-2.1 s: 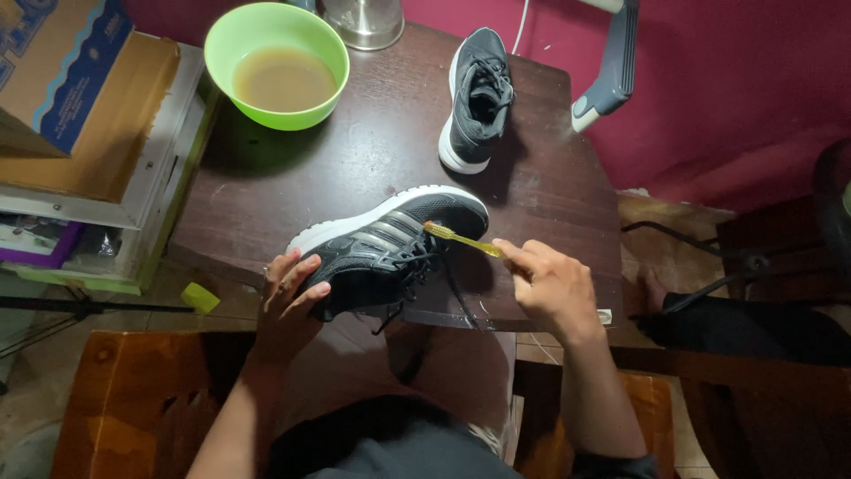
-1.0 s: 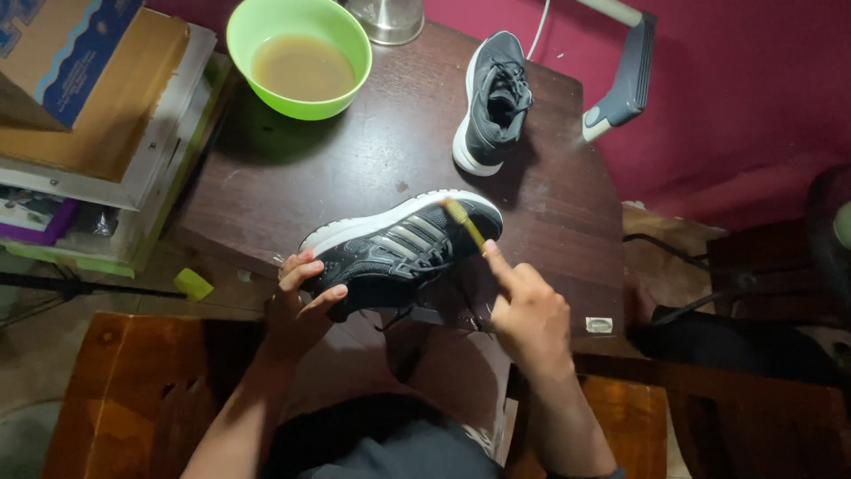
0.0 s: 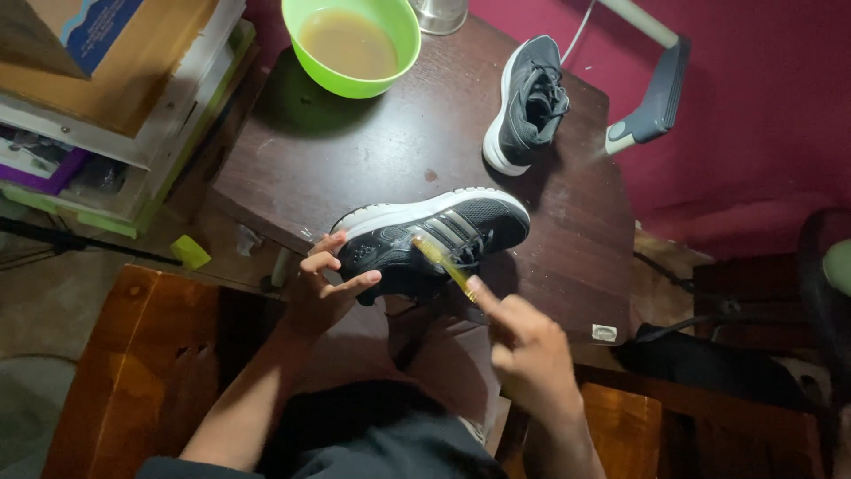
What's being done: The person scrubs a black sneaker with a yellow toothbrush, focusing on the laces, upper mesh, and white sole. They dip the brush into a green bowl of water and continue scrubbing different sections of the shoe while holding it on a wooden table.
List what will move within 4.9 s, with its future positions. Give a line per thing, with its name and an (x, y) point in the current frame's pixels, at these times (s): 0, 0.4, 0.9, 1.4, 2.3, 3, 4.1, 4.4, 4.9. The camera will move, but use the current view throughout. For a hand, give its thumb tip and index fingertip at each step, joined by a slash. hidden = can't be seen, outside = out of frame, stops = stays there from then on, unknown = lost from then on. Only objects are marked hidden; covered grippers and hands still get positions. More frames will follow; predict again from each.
black sneaker with white sole: (425, 241) (426, 239) (426, 237) (424, 238) (429, 231) (427, 231) (398, 228) (417, 223) (429, 226)
yellow toothbrush: (451, 270) (481, 266) (485, 268) (482, 266) (475, 278) (495, 263) (376, 43) (388, 26) (418, 32)
left hand: (365, 264)/(377, 274) (367, 269)/(374, 275) (366, 274)/(336, 253) (363, 271)/(343, 248) (364, 264)/(367, 261) (361, 259)/(364, 256) (359, 264)/(374, 236) (375, 255)/(383, 239) (373, 261)/(388, 243)
right hand: (507, 343)/(471, 279) (536, 339)/(501, 283) (537, 340)/(506, 280) (542, 332)/(504, 277) (534, 338)/(497, 290) (542, 338)/(514, 279) (403, 68)/(390, 48) (418, 54)/(400, 34) (442, 77)/(431, 29)

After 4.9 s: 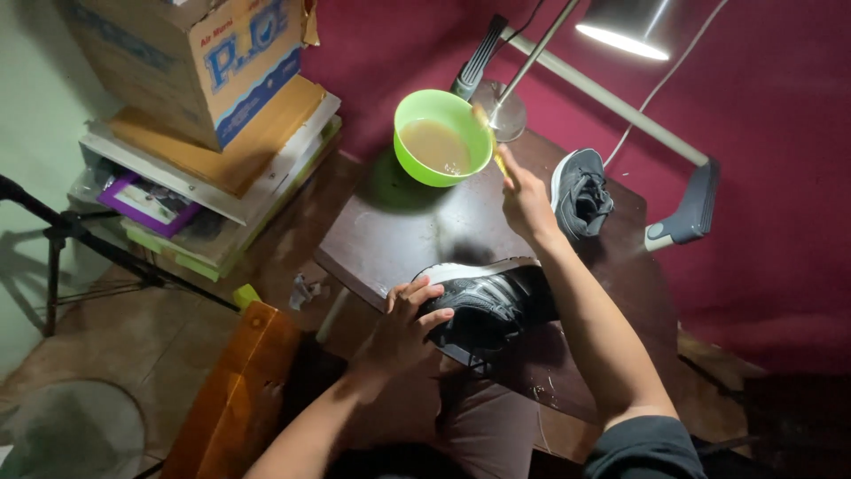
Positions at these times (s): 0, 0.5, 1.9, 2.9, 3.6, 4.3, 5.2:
black sneaker with white sole: (489, 301) (489, 306) (440, 351) (433, 351) stops
yellow toothbrush: (493, 146) (490, 141) (542, 308) (520, 291) (532, 291) (524, 288) (520, 302)
left hand: (433, 327)/(454, 311) (467, 353)/(449, 319) (455, 272)/(466, 253) (456, 269)/(458, 259) (454, 278)/(453, 267) (440, 275)/(444, 261) (452, 276)/(453, 264)
right hand: (509, 180)/(504, 145) (500, 180)/(501, 140) (563, 351)/(556, 323) (551, 334)/(537, 303) (560, 335)/(548, 305) (562, 329)/(543, 298) (555, 345)/(537, 312)

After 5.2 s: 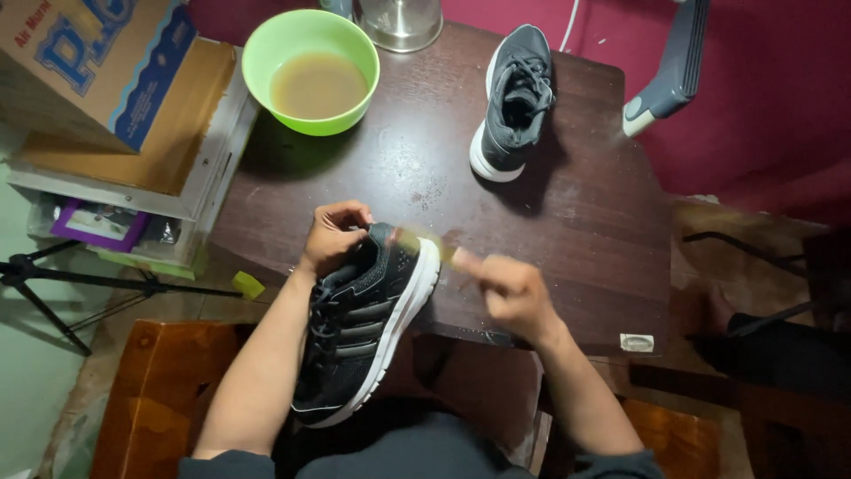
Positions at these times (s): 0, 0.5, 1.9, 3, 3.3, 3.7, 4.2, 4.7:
black sneaker with white sole: (364, 323) (370, 321) (376, 318) (382, 313) (373, 318) (417, 330) (411, 380) (413, 379)
yellow toothbrush: (436, 250) (444, 268) (438, 288) (489, 244) (456, 274) (553, 260) (475, 335) (470, 311)
left hand: (376, 232)/(371, 219) (381, 230)/(374, 219) (382, 229)/(380, 218) (387, 224)/(373, 222) (404, 233)/(397, 253) (393, 370)/(412, 277) (410, 409)/(359, 377) (412, 420)/(370, 380)
right hand: (488, 290)/(454, 259) (499, 292)/(467, 276) (489, 327)/(457, 297) (521, 288)/(504, 263) (479, 312)/(471, 288) (553, 310)/(560, 283) (532, 383)/(522, 408) (510, 362)/(508, 341)

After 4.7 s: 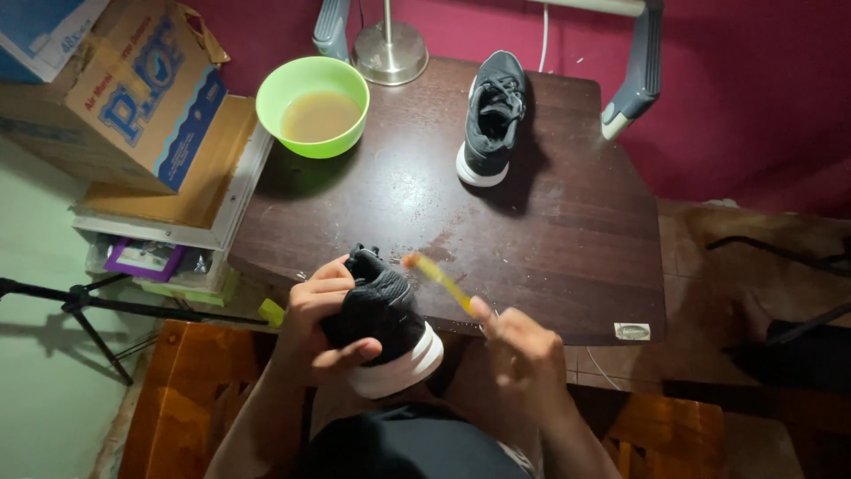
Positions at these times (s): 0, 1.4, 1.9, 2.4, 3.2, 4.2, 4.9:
black sneaker with white sole: (383, 323) (369, 328) (348, 340) (333, 344) (315, 343) (293, 345) (291, 344)
yellow toothbrush: (449, 286) (426, 320) (406, 316) (388, 339) (362, 346) (347, 316) (334, 359)
left hand: (377, 348)/(351, 331) (339, 362)/(349, 330) (310, 385)/(323, 346) (286, 366)/(296, 319) (293, 337)/(290, 299) (186, 401)/(235, 342) (180, 403)/(226, 340)
right hand: (493, 335)/(481, 305) (469, 353)/(456, 329) (443, 361)/(430, 338) (430, 366)/(411, 342) (414, 368)/(390, 343) (392, 349)/(372, 326) (384, 376)/(368, 349)

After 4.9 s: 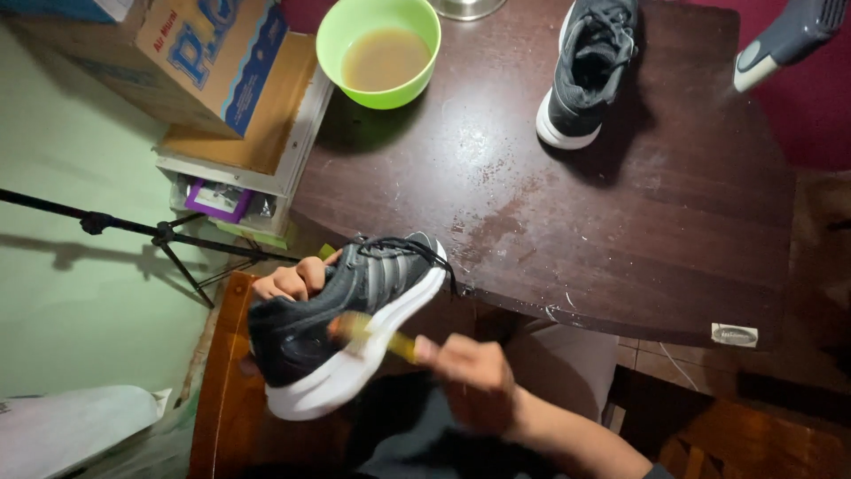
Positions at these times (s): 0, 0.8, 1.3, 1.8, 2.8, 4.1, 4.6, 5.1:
black sneaker with white sole: (346, 323) (339, 319) (345, 314) (335, 299) (343, 301) (342, 311) (341, 303) (400, 292)
yellow toothbrush: (388, 341) (430, 334) (417, 344) (439, 315) (454, 303) (489, 265) (489, 248) (590, 256)
left hand: (239, 373)/(283, 315) (229, 365)/(272, 311) (262, 334)/(288, 297) (265, 330)/(287, 293) (283, 315)/(300, 278) (297, 259)/(309, 218) (291, 259)/(301, 206) (433, 217)/(425, 180)
right hand: (438, 364)/(424, 335) (484, 371)/(454, 345) (452, 378)/(440, 359) (477, 389)/(459, 340) (495, 389)/(473, 339) (512, 331)/(496, 294) (517, 310)/(506, 271) (597, 325)/(600, 290)

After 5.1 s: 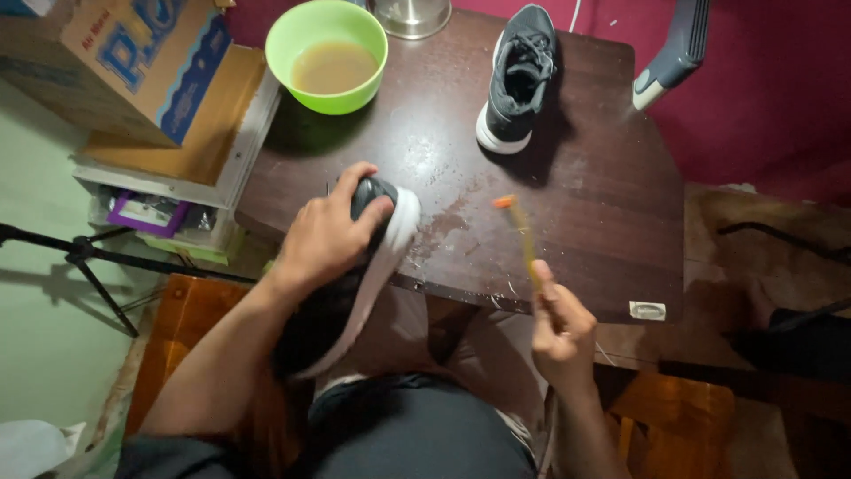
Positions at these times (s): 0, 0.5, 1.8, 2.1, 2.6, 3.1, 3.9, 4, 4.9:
yellow toothbrush: (525, 239) (432, 222) (388, 333) (406, 262) (391, 302) (382, 320) (456, 183) (422, 227) (432, 195)
left hand: (384, 204)/(375, 173) (374, 200)/(377, 184) (371, 194)/(394, 181) (367, 195)/(392, 160) (370, 194)/(391, 153) (382, 198)/(403, 162) (367, 210)/(373, 138) (362, 213)/(376, 140) (350, 223)/(377, 153)
right hand: (535, 301)/(535, 268) (479, 263)/(449, 244) (438, 357)/(410, 341) (454, 282)/(428, 265) (457, 288)/(427, 282) (444, 316)/(411, 305) (498, 224)/(471, 204) (477, 244)/(450, 235) (473, 237)/(438, 218)

